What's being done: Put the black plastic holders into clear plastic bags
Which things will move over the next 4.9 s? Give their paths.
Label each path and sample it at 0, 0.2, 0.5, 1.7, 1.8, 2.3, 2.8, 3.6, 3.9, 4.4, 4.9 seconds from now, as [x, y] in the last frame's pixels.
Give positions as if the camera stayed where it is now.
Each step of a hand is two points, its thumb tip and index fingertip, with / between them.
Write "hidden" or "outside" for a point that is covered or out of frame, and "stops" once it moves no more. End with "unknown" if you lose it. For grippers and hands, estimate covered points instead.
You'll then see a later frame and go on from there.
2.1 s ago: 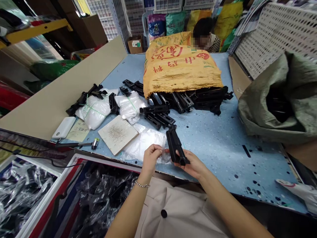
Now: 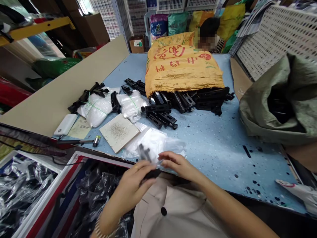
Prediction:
black plastic holder: [149, 164] [127, 201] [125, 193] hidden hidden hidden hidden hidden hidden hidden hidden
black plastic holder: [167, 118] [167, 118] [167, 118] [167, 118] [167, 118] [189, 130] [194, 168] [211, 154] [225, 152] stops
black plastic holder: hidden hidden hidden hidden hidden hidden hidden [185, 100] [186, 104] [191, 142] [184, 146]
speckled square tile: [119, 133] [119, 133] [119, 133] [117, 125] [120, 129] [119, 133] stops
clear plastic bag: [147, 157] [126, 189] [125, 192] hidden hidden hidden hidden hidden hidden hidden hidden
left hand: [153, 182]/[159, 170] [130, 215]/[137, 208] [126, 191]/[130, 183] [113, 143]/[117, 130] [119, 147]/[123, 136] [146, 148]/[148, 139] [187, 148]/[185, 143] [195, 146]/[192, 138] [188, 130]/[181, 123] [195, 135]/[189, 129] [183, 140]/[182, 134]
right hand: [164, 161]/[161, 157] [158, 160]/[156, 150] [156, 155]/[155, 156] [135, 141]/[131, 141] [142, 138]/[137, 138] [194, 132]/[191, 130] [195, 152]/[193, 146] [187, 108]/[189, 102] [190, 115]/[188, 110] [194, 124]/[192, 127] [187, 122]/[186, 125]

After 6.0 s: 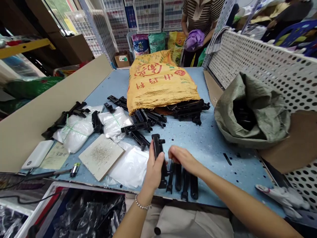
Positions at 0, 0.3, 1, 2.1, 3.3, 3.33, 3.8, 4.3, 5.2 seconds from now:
black plastic holder: [159, 159] [159, 159] [179, 170] stops
black plastic holder: hidden hidden [178, 130] [172, 157] [166, 164] [166, 164] [168, 172] [159, 162] [167, 171]
left hand: [162, 152]/[154, 141] [159, 153]/[159, 148] [173, 158]/[164, 144] [173, 170]/[162, 143] [171, 178]/[159, 148] [170, 178]/[159, 147] [172, 184]/[167, 153] [163, 157]/[160, 146] [173, 159]/[169, 144]
right hand: [169, 151]/[170, 160] [170, 153]/[172, 157] [184, 140]/[184, 134] [177, 141]/[178, 153] [174, 149]/[175, 160] [174, 147]/[174, 160] [177, 159]/[182, 157] [166, 183]/[172, 182] [186, 147]/[177, 152]

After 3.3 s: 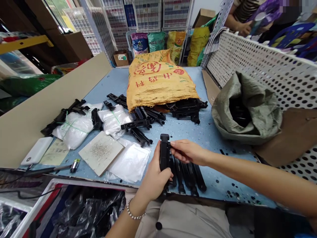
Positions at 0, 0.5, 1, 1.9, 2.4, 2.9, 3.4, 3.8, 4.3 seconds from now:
black plastic holder: [165, 157] [167, 164] [159, 156] [166, 164] stops
black plastic holder: hidden hidden hidden [182, 148] [173, 171] [156, 166] [166, 169] [166, 167] [146, 160]
left hand: [169, 171]/[158, 143] [170, 176]/[165, 148] [162, 151]/[159, 142] [172, 153]/[167, 140] [171, 153]/[171, 147] [155, 148]/[156, 149] unknown
right hand: [173, 142]/[172, 155] [175, 153]/[180, 152] [165, 176]/[171, 175] [184, 142]/[175, 148] [177, 148]/[177, 151] [181, 175]/[182, 175] [178, 173]/[177, 154] [168, 182]/[165, 175] [149, 169]/[146, 169]

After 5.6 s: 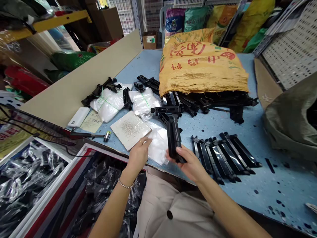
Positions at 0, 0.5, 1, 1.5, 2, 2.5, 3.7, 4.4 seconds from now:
black plastic holder: [214, 161] [214, 161] [214, 161] [214, 161] [214, 161] [214, 161] [214, 160] [201, 155]
black plastic holder: [201, 155] [201, 155] [200, 156] [192, 158] [177, 159] [174, 150] [101, 199] hidden
black plastic holder: [174, 138] [165, 151] [119, 189] hidden hidden hidden hidden hidden
clear plastic bag: [158, 145] [163, 147] [120, 183] hidden hidden hidden hidden hidden
clear plastic bag: hidden hidden [160, 146] [160, 144] [160, 148] [158, 148] [94, 194] hidden
left hand: [146, 148]/[153, 141] [159, 169]/[171, 152] [113, 199]/[120, 188] [164, 160]/[161, 161] [162, 151]/[161, 152] [153, 150]/[150, 152] [106, 203]/[108, 201] [167, 148]/[166, 151]
right hand: [175, 150]/[169, 151] [170, 156]/[166, 163] [197, 162]/[195, 157] [197, 161]/[193, 153] [176, 162]/[170, 152] [173, 155]/[170, 153] [220, 163]/[220, 158] [206, 163]/[202, 155]

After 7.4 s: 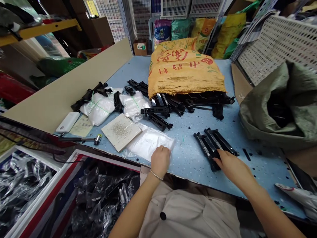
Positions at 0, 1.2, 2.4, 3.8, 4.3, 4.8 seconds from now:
black plastic holder: [208, 150] [182, 137] hidden hidden hidden hidden
clear plastic bag: [158, 144] [165, 150] [86, 212] hidden hidden hidden
clear plastic bag: hidden hidden [160, 146] [168, 150] [168, 147] [171, 149]
left hand: [170, 152]/[171, 155] [157, 153]/[165, 147] [99, 205]/[103, 200] [169, 145]/[169, 148] [170, 148]/[170, 149] [169, 148]/[168, 148]
right hand: [216, 157]/[216, 152] [185, 151]/[182, 152] [159, 152]/[156, 141] [175, 145]/[173, 145] [172, 146]/[172, 147] [180, 143]/[181, 149]

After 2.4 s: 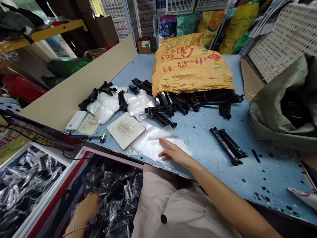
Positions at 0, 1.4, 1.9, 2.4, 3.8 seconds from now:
black plastic holder: [228, 145] [228, 145] [228, 145] [228, 145] [150, 164]
clear plastic bag: [163, 145] [171, 149] [171, 147] [175, 148] [151, 157]
left hand: [104, 200]/[107, 196] [172, 145]/[173, 147] [174, 147]/[173, 148] [172, 147]/[171, 147] [153, 183]/[159, 172]
right hand: [162, 151]/[159, 140] [179, 144]/[176, 145] [175, 145]/[175, 146] [184, 142]/[185, 148] [171, 152]/[167, 149]

